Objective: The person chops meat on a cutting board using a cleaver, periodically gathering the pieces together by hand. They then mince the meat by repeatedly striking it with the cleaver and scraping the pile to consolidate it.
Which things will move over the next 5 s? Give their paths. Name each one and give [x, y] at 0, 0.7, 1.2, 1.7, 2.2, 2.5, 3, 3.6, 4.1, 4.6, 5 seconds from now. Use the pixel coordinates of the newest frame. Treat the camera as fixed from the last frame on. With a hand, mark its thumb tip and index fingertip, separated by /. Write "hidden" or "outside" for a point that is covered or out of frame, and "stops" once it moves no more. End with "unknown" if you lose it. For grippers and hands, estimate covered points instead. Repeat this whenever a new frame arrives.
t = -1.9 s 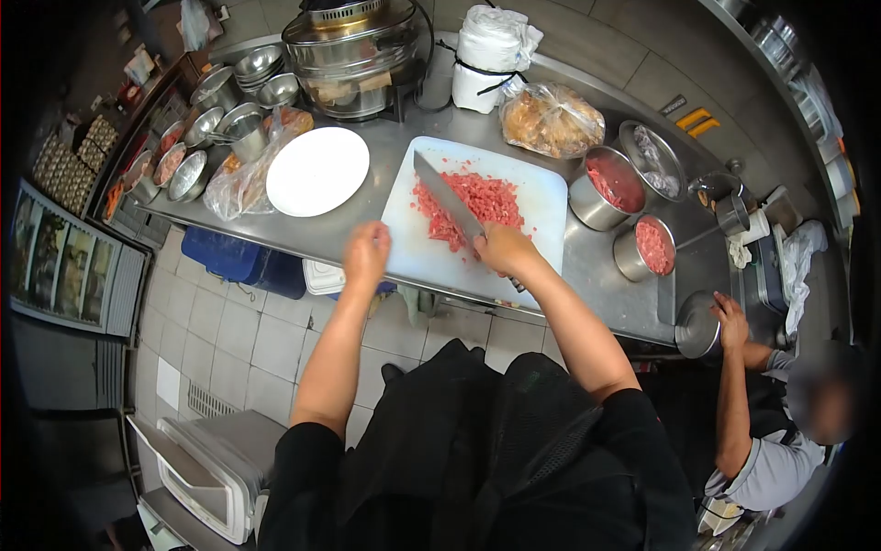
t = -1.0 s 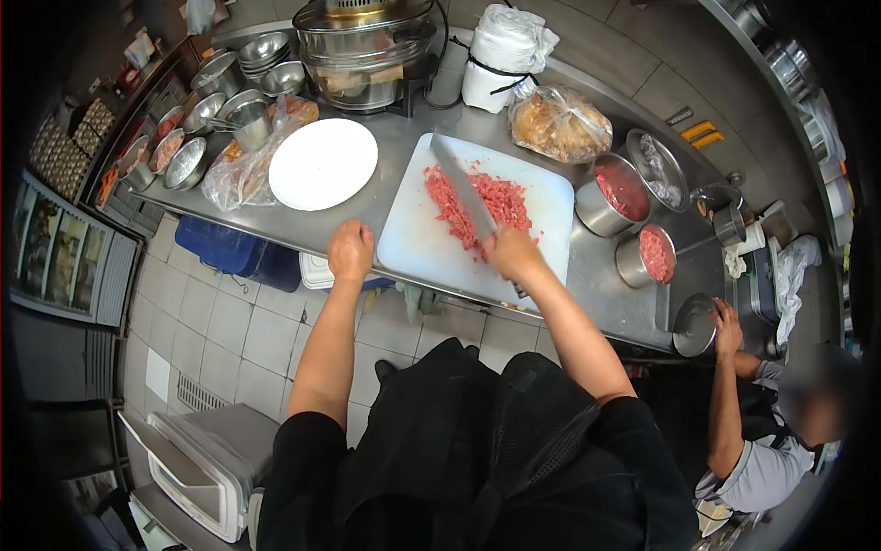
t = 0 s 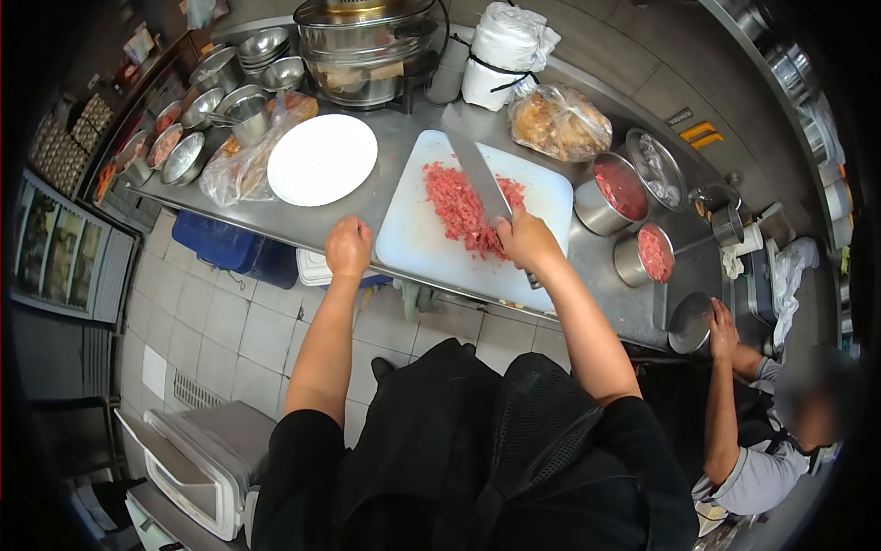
steel meat cleaver: [483, 183] [474, 191] [467, 196] [463, 213] [483, 183] [488, 181] [483, 204] [487, 185] [465, 207] [486, 188] [467, 201]
right hand: [497, 227]/[502, 235] [492, 230]/[498, 239] [489, 239]/[498, 247] [488, 244]/[498, 248] [496, 231]/[503, 239] [504, 219]/[510, 229] [499, 236]/[510, 245] [501, 222]/[508, 234] [487, 244]/[498, 249] [504, 228]/[512, 234] [492, 238]/[502, 246]

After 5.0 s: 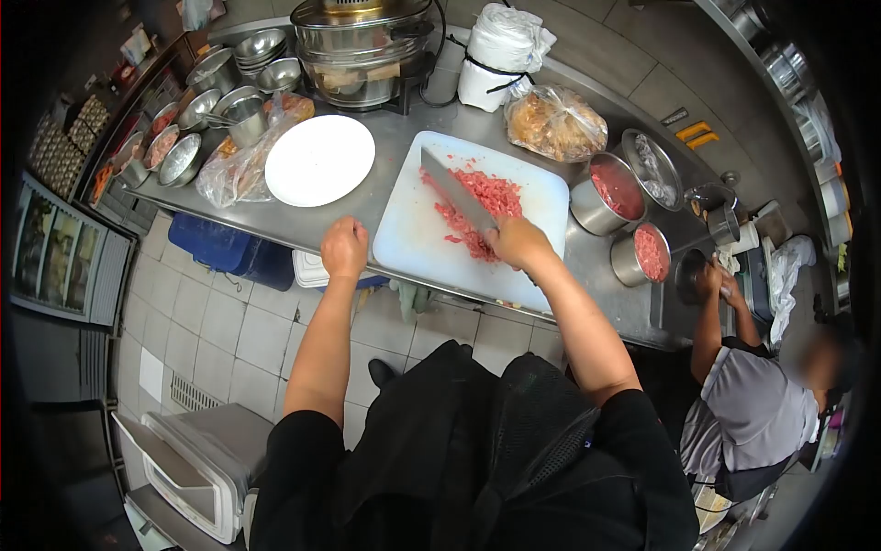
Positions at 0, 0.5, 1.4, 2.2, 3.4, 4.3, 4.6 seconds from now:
steel meat cleaver: [464, 201] [474, 192] [503, 162] [488, 203] [510, 205] [520, 214] [532, 215]
right hand: [489, 238]/[499, 246] [495, 222]/[501, 228] [509, 208]/[518, 217] [502, 230]/[513, 239] [517, 237]/[528, 248] [521, 259]/[528, 255] [524, 260]/[532, 265]

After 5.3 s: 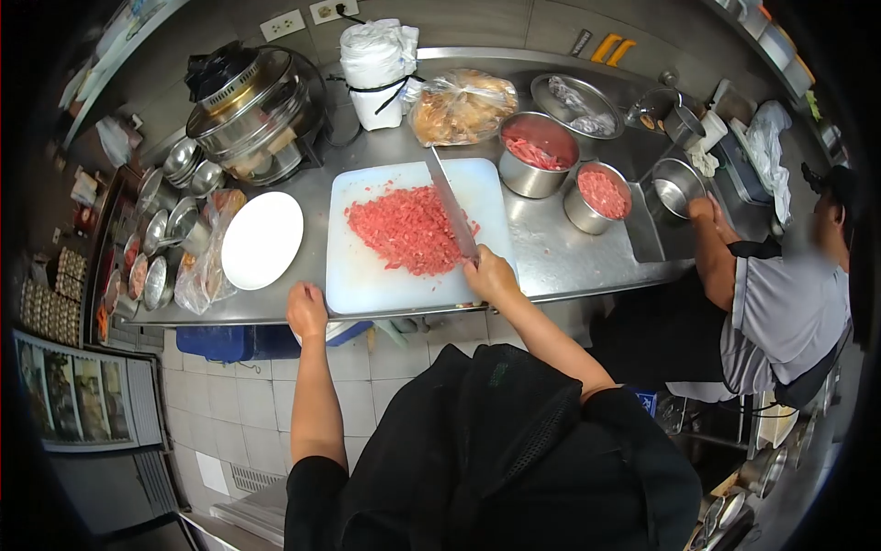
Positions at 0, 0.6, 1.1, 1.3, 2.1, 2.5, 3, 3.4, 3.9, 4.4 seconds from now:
steel meat cleaver: [456, 212] [477, 142] [474, 177] [468, 213] [453, 176] [451, 214] [447, 202] [436, 186] [433, 217] [434, 217]
right hand: [467, 261]/[477, 259] [485, 220]/[491, 213] [490, 226]/[499, 222] [484, 247]/[492, 242] [474, 233]/[481, 224] [467, 250]/[473, 240] [469, 237]/[471, 224] [463, 241]/[466, 230] [461, 251]/[465, 239] [461, 244]/[464, 228]

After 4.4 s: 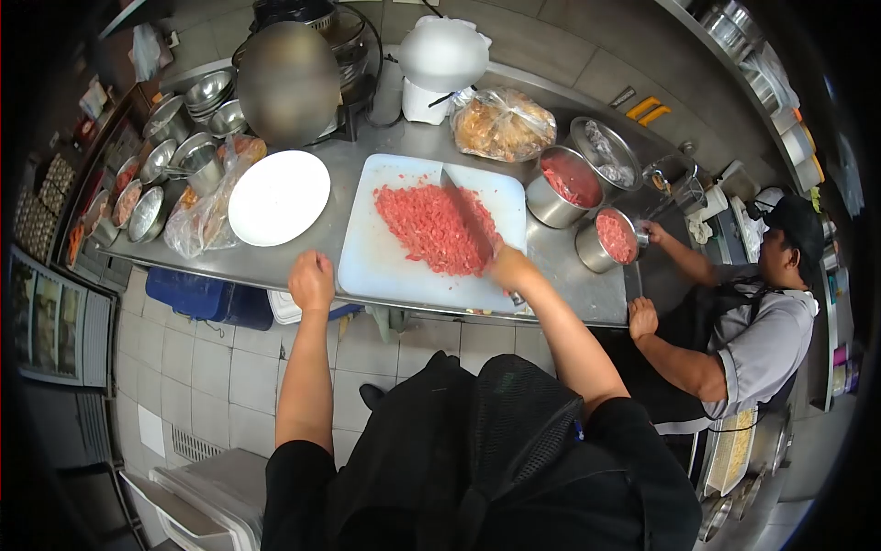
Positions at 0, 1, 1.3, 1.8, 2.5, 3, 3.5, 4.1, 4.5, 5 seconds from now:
steel meat cleaver: [471, 220] [482, 216] [490, 217] [498, 221] [485, 220] [478, 219] [473, 202] [473, 214] [465, 205] [455, 188]
right hand: [492, 252]/[495, 238] [500, 258]/[503, 251] [506, 256]/[512, 253] [514, 253]/[517, 251] [503, 261]/[508, 257] [494, 259]/[502, 248] [495, 243]/[499, 235] [495, 250]/[498, 239] [490, 250]/[492, 237] [481, 242]/[484, 233]

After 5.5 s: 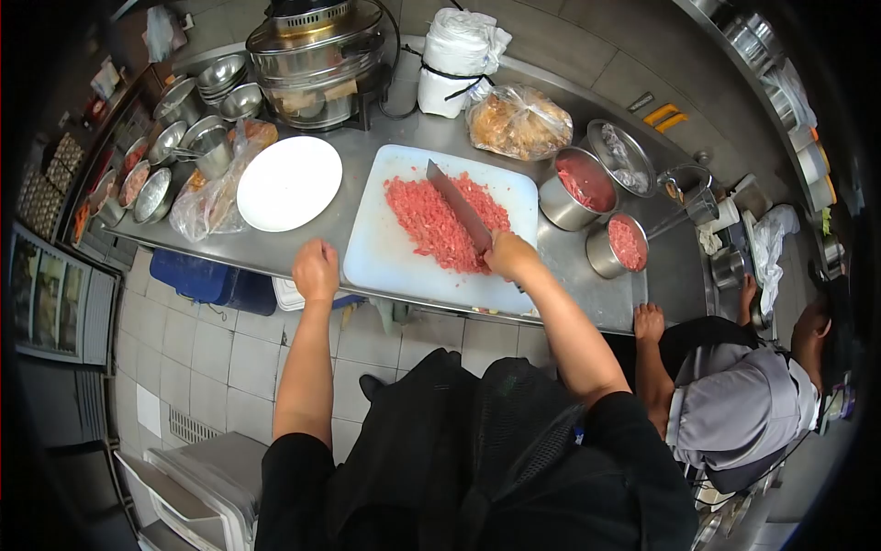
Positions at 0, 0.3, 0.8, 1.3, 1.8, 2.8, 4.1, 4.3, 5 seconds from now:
steel meat cleaver: [464, 212] [466, 210] [486, 178] [453, 202] [453, 181] [427, 181] [422, 215] [423, 211] [428, 219]
right hand: [488, 254]/[494, 248] [492, 253]/[496, 249] [505, 230]/[509, 219] [478, 243]/[482, 239] [475, 234]/[477, 230] [460, 224]/[465, 214] [462, 249]/[465, 242] [458, 247]/[460, 235] [466, 253]/[470, 243]

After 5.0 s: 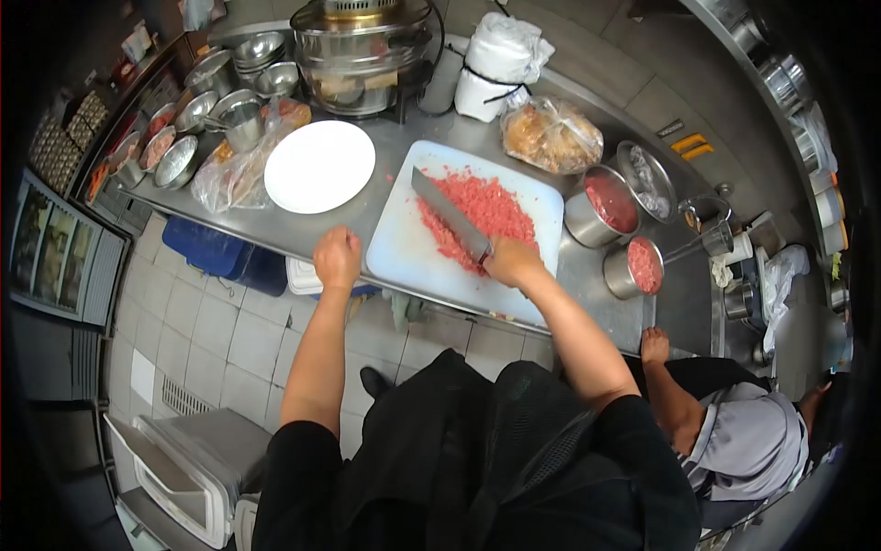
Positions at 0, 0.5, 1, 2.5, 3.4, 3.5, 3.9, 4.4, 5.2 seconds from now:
steel meat cleaver: [457, 219] [472, 188] [454, 223] [538, 230] [550, 232] [548, 232] [546, 235] [544, 234] [554, 235]
right hand: [491, 258]/[495, 248] [504, 246]/[511, 232] [490, 267]/[496, 257] [523, 276]/[528, 276] [526, 271]/[530, 275] [524, 272]/[528, 274] [523, 276]/[526, 279] [522, 276]/[525, 280] [531, 273]/[532, 276]

